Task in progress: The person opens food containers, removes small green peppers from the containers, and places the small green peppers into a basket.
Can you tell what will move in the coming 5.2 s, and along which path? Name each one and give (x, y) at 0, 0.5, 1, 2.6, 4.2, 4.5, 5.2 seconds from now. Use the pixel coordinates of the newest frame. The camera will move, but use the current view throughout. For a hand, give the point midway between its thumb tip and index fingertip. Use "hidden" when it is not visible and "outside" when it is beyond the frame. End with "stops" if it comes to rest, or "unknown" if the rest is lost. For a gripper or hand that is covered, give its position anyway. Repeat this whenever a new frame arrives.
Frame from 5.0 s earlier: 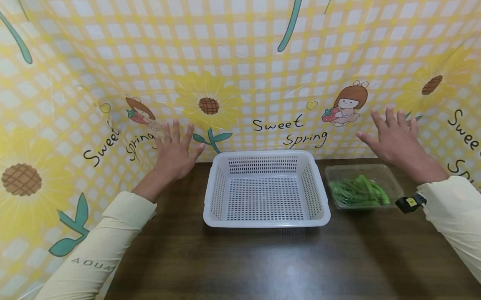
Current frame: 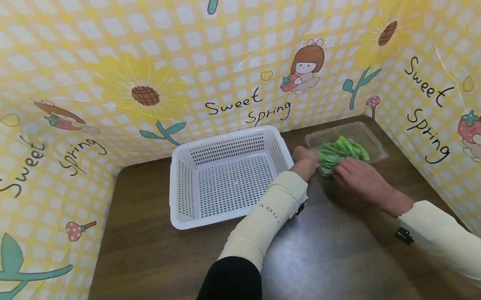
clear plastic clamshell container: (346, 148) (343, 148) (349, 144) (336, 148) stops
right hand: (326, 171) (348, 154) (337, 156) (325, 178) (409, 140) unknown

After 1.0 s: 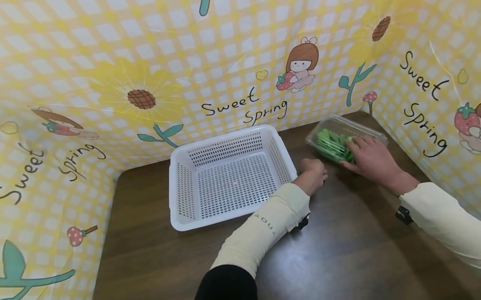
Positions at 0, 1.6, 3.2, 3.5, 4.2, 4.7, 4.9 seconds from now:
clear plastic clamshell container: (346, 141) (333, 145) (338, 146) (339, 145) (334, 147) (330, 148) (330, 148)
right hand: (335, 153) (323, 176) (406, 134) unknown

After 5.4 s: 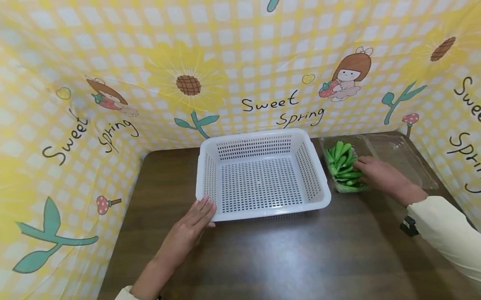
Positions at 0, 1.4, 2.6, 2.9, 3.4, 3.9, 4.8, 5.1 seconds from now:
small green pepper: hidden hidden hidden hidden hidden hidden (354, 149) (321, 143)
right hand: (347, 175) (271, 151) (277, 141) (311, 138) (346, 158) (342, 168) (346, 153) (317, 147)

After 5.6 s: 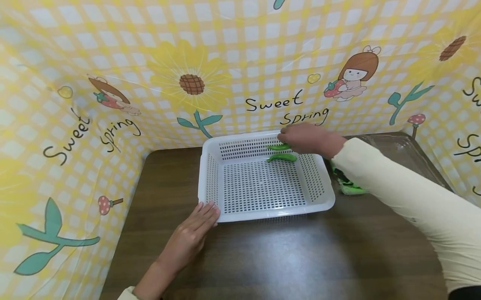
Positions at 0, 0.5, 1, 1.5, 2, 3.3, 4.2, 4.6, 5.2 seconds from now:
small green pepper: (282, 148) (281, 160) (284, 166) stops
small green pepper: hidden hidden hidden hidden hidden (352, 171) (306, 141) (286, 150) (280, 169)
right hand: (278, 145) (279, 158) (283, 161) (309, 137) (353, 160) (350, 172) (306, 146) (289, 150) (281, 168)

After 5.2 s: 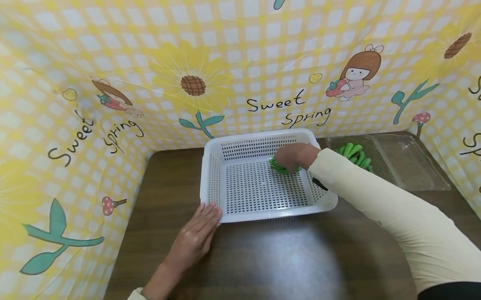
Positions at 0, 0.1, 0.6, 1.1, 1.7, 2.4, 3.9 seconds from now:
small green pepper: hidden hidden hidden hidden hidden (358, 178) (280, 164)
right hand: (283, 168) (283, 170) (285, 169) (302, 141) (359, 166) (354, 177) (275, 161)

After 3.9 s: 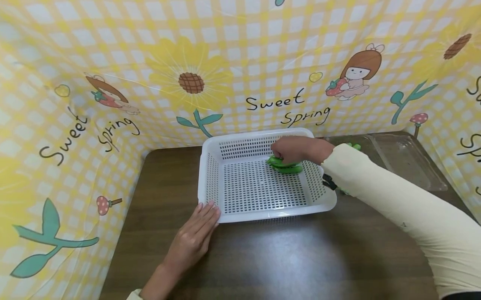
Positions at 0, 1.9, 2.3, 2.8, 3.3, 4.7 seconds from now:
small green pepper: (280, 163) (286, 175) stops
small green pepper: hidden hidden hidden (355, 159) (337, 149) (278, 179)
right hand: (275, 160) (356, 151) (351, 161) (349, 167) (329, 155) (275, 180)

